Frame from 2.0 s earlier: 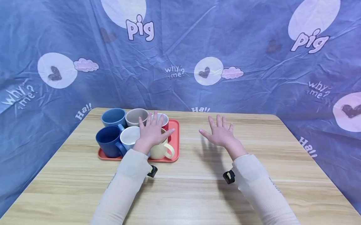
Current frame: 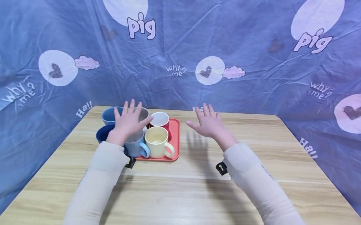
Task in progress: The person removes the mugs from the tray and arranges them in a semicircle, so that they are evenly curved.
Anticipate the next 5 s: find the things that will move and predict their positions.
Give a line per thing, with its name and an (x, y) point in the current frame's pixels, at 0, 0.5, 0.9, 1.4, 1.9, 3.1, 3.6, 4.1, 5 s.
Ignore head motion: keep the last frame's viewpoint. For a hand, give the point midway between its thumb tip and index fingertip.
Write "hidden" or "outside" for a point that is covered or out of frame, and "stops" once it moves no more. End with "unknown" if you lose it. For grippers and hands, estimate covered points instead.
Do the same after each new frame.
left hand: (148, 109) (123, 108) (109, 111) (96, 118) (92, 125) (97, 140) (99, 141) (99, 142) unknown

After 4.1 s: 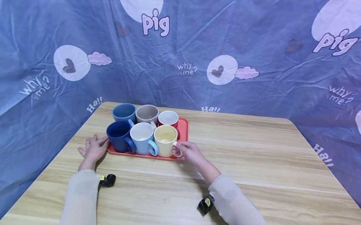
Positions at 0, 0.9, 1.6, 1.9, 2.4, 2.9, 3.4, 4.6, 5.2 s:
pale yellow mug: (166, 141) (166, 140) (166, 140) (166, 140) (167, 140) (170, 139) (174, 137) (211, 123) (229, 124)
right hand: (177, 147) (178, 147) (178, 148) (177, 148) (180, 148) (184, 147) (191, 146) (228, 133) (247, 132)

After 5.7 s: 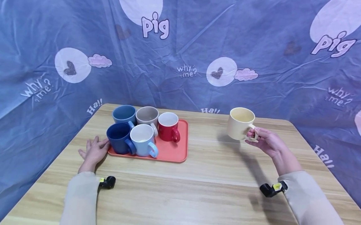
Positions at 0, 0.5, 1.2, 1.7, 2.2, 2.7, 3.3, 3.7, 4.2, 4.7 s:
pale yellow mug: (240, 123) (246, 125) (248, 128) (244, 129) (240, 128) (241, 129) (241, 127) (241, 126) (242, 125) hidden

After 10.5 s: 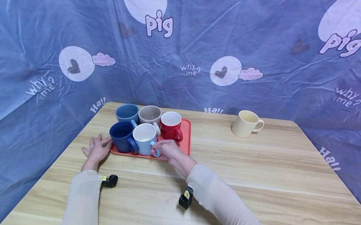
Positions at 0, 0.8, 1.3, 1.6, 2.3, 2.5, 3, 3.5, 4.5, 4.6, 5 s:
light blue mug with white interior: (146, 139) (147, 139) (148, 142) (148, 144) (168, 143) (175, 142) (201, 136) (227, 138) (261, 142) (262, 142) (267, 141)
right hand: (155, 147) (157, 146) (160, 149) (163, 152) (185, 153) (192, 151) (219, 148) (246, 150) (279, 153) (280, 153) (284, 150)

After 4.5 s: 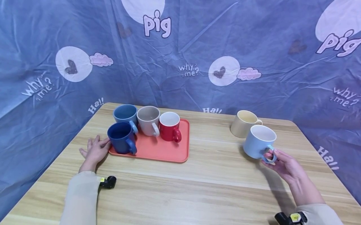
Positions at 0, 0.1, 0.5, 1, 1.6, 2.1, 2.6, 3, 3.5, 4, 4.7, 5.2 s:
light blue mug with white interior: (259, 142) (261, 142) (265, 141) (266, 137) (266, 135) (265, 133) stops
right hand: (278, 153) (279, 152) (282, 150) (282, 145) (282, 143) (280, 142) (279, 142) (279, 142) (279, 141) (278, 141) (282, 139) (286, 137)

